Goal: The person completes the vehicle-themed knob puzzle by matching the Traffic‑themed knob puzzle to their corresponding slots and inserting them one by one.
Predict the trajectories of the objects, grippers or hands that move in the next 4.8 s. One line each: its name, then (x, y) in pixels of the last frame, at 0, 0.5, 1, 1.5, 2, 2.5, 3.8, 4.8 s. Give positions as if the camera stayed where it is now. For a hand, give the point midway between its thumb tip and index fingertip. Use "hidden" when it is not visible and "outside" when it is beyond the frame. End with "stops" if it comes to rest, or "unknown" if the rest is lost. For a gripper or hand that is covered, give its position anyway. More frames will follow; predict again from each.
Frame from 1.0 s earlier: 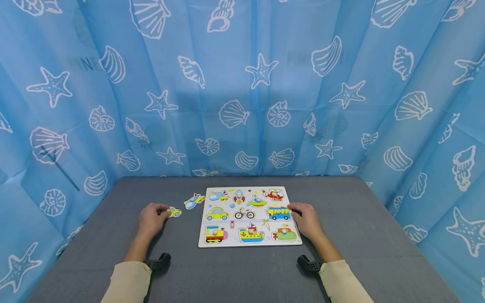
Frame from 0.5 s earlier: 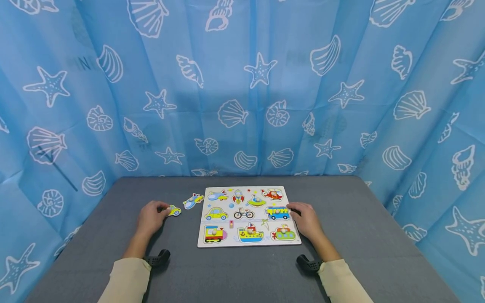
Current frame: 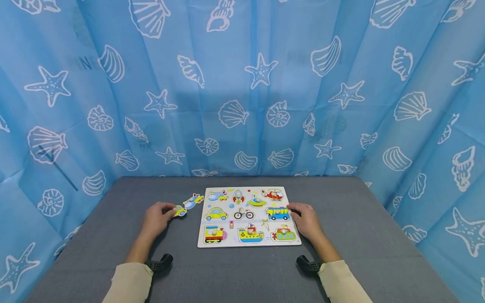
yellow car puzzle piece: (180, 211) (193, 212) (205, 217) (216, 215) stops
left hand: (179, 209) (193, 210) (207, 214) (214, 213) (221, 212) (222, 212) (222, 208) (200, 198)

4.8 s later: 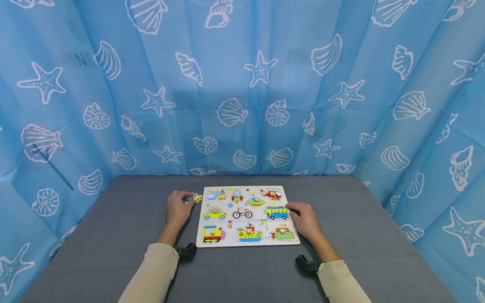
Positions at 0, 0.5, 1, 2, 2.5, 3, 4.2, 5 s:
blue and yellow airplane puzzle piece: (193, 199) (193, 198) (193, 197) (208, 196) (216, 196) stops
left hand: (198, 198) (194, 198) (193, 196) (203, 193) (212, 195) (214, 195) (221, 193) (218, 192)

